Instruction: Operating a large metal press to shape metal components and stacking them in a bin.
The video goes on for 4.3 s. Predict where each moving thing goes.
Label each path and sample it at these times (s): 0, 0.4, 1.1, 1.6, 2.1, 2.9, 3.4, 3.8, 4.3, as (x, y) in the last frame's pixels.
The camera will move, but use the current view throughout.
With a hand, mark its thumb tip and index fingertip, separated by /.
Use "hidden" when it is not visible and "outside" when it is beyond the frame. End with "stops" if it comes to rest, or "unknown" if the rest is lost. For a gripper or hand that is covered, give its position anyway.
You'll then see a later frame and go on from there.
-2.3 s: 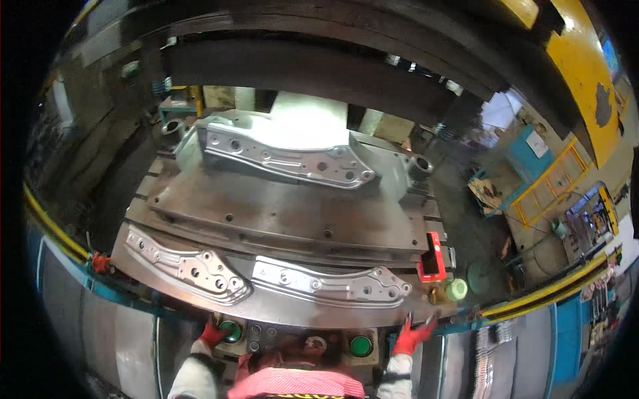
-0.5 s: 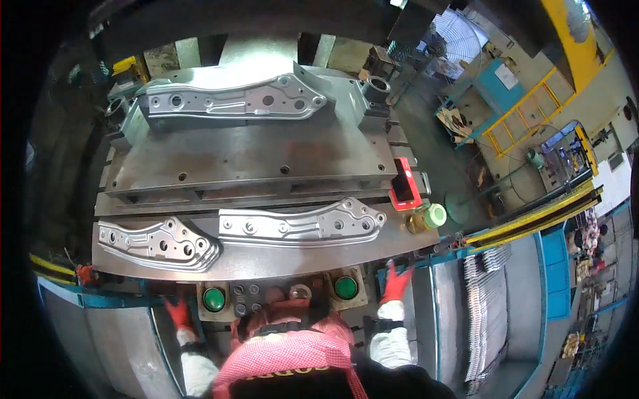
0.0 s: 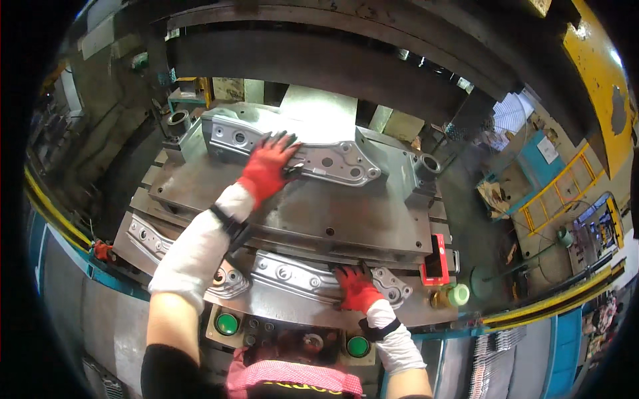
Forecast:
stamped silver metal bracket: (296, 158) (264, 172) (188, 256) stops
stamped silver metal bracket: (332, 280) (332, 280) (338, 278) (295, 153) stops
left hand: (291, 171)/(295, 144) (262, 165)/(277, 152) (180, 249)/(184, 226) (161, 279)/(148, 257) (208, 318)/(190, 301) (234, 328)/(210, 305) (231, 327)/(209, 304) (231, 326)/(209, 303) (187, 306)/(170, 299)
right hand: (338, 309)/(336, 268) (339, 311)/(339, 269) (345, 305)/(345, 265) (299, 177)/(295, 140) (296, 206)/(304, 162) (356, 347)/(381, 337) (353, 346)/(379, 335) (351, 345)/(378, 334) (406, 332)/(427, 332)

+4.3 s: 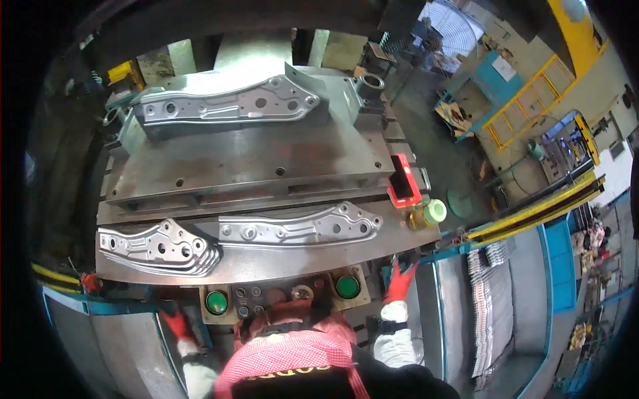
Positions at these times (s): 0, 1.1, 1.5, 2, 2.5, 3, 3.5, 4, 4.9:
stamped silver metal bracket: (232, 105) (164, 177) (141, 249) (135, 245) stops
stamped silver metal bracket: (302, 229) (302, 229) (298, 232) (234, 131) (231, 108) stops
left hand: (176, 301)/(160, 301) (164, 171)/(168, 153) (137, 241)/(139, 225) (137, 246)/(120, 224) (170, 311)/(152, 301) (219, 298)/(206, 287) (225, 303)/(199, 292) (224, 302)/(198, 290) (144, 277)/(120, 275)
right hand: (390, 261)/(412, 256) (327, 258)/(316, 216) (328, 254)/(316, 213) (253, 156)/(242, 110) (228, 137)/(220, 92) (390, 270)/(411, 266) (347, 290)/(366, 277) (345, 289)/(366, 278) (361, 252)/(389, 222)

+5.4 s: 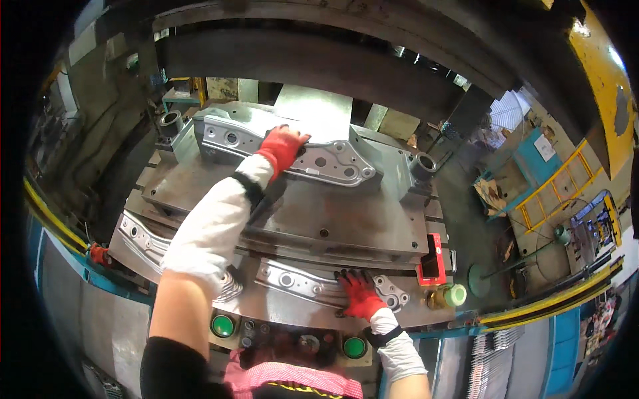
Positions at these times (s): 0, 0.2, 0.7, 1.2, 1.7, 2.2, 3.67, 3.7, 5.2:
stamped silver metal bracket: (288, 152) (286, 154) (171, 243) (172, 252) stops
stamped silver metal bracket: (332, 289) (332, 289) (333, 285) (311, 238) (290, 153) (300, 164) (300, 164) (300, 164) (180, 215)
left hand: (297, 154)/(305, 136) (290, 149)/(302, 142) (159, 231)/(168, 221) (165, 248)/(158, 221) (147, 302)/(134, 285) (221, 321)/(211, 307) (228, 322)/(209, 302) (229, 322)/(209, 302) (160, 199)/(177, 189)
right hand: (339, 314)/(341, 274) (343, 315)/(346, 277) (346, 312)/(349, 273) (327, 272)/(334, 223) (290, 176)/(291, 133) (381, 296)/(415, 283) (349, 344)/(375, 336) (350, 344)/(375, 336) (336, 306)/(356, 288)

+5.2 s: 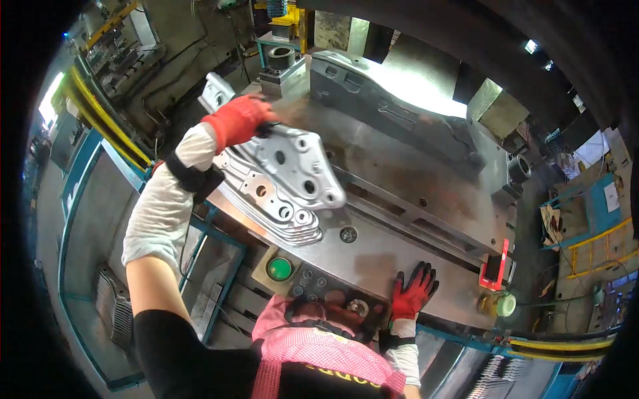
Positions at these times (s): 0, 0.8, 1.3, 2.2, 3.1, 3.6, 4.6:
stamped silver metal bracket: (275, 148) (260, 174) hidden hidden hidden hidden hidden
stack of stamped metal brackets: (253, 198) (253, 198) (252, 183) (233, 203) (210, 205) (196, 269) (138, 289)
left hand: (258, 127)/(280, 121) (259, 174)/(248, 144) (278, 239)/(251, 219) (237, 259)/(239, 240) (192, 264)/(204, 250) (207, 324)/(198, 293) (140, 312)/(144, 303)
right hand: (401, 277)/(425, 265) (341, 215)/(340, 204) (325, 210)/(320, 206) (262, 225)/(255, 218) unknown

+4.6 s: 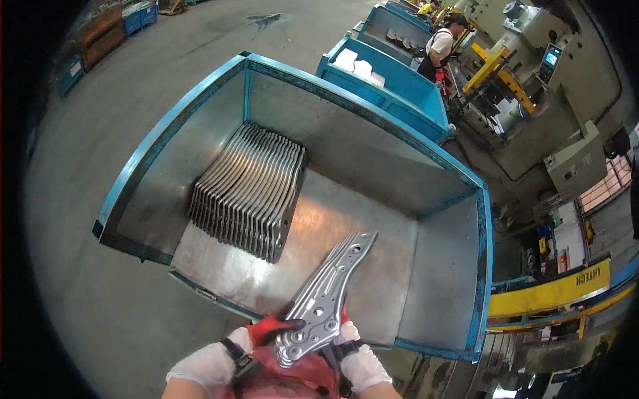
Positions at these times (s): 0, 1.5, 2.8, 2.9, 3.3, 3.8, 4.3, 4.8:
stack of stamped metal brackets: (323, 296) (311, 214) (313, 215) hidden hidden hidden hidden hidden
left hand: (302, 325)/(306, 309) (270, 267)/(275, 269) (225, 286)/(227, 281) (234, 290)/(235, 286) (301, 323)/(303, 319) (322, 386)/(326, 386) outside outside

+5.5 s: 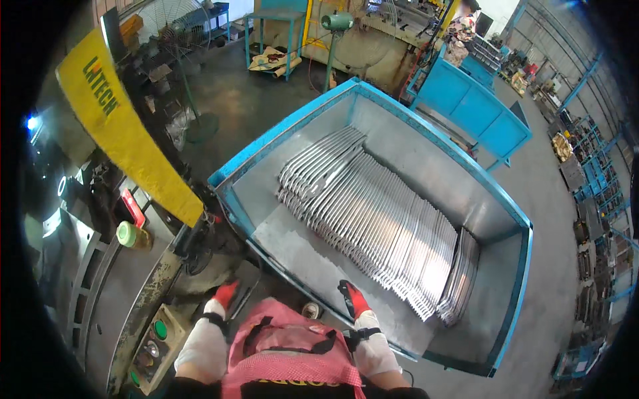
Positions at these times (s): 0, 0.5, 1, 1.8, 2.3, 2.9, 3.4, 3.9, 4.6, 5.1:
bundle of nested metal blanks: (319, 165) (319, 165) (321, 166) (315, 208) (298, 256) (320, 262) (189, 301) (125, 341) (92, 324) (83, 320)
left hand: (234, 297)/(234, 286) (276, 185)/(285, 182) (303, 175)/(290, 172) (287, 207)/(291, 208) (277, 261)/(287, 265) (311, 295)/(316, 284) (202, 340)/(202, 322) (131, 350)/(135, 342) (124, 349)/(132, 346) (99, 348)/(82, 337)
right hand: (347, 287)/(344, 285) (343, 222)/(341, 220) (342, 184)/(337, 183) (325, 212)/(324, 217) (309, 257)/(313, 260) (352, 267)/(352, 258) (239, 293)/(237, 276) (129, 319)/(133, 307) (96, 314)/(89, 296) (111, 322)/(93, 299)

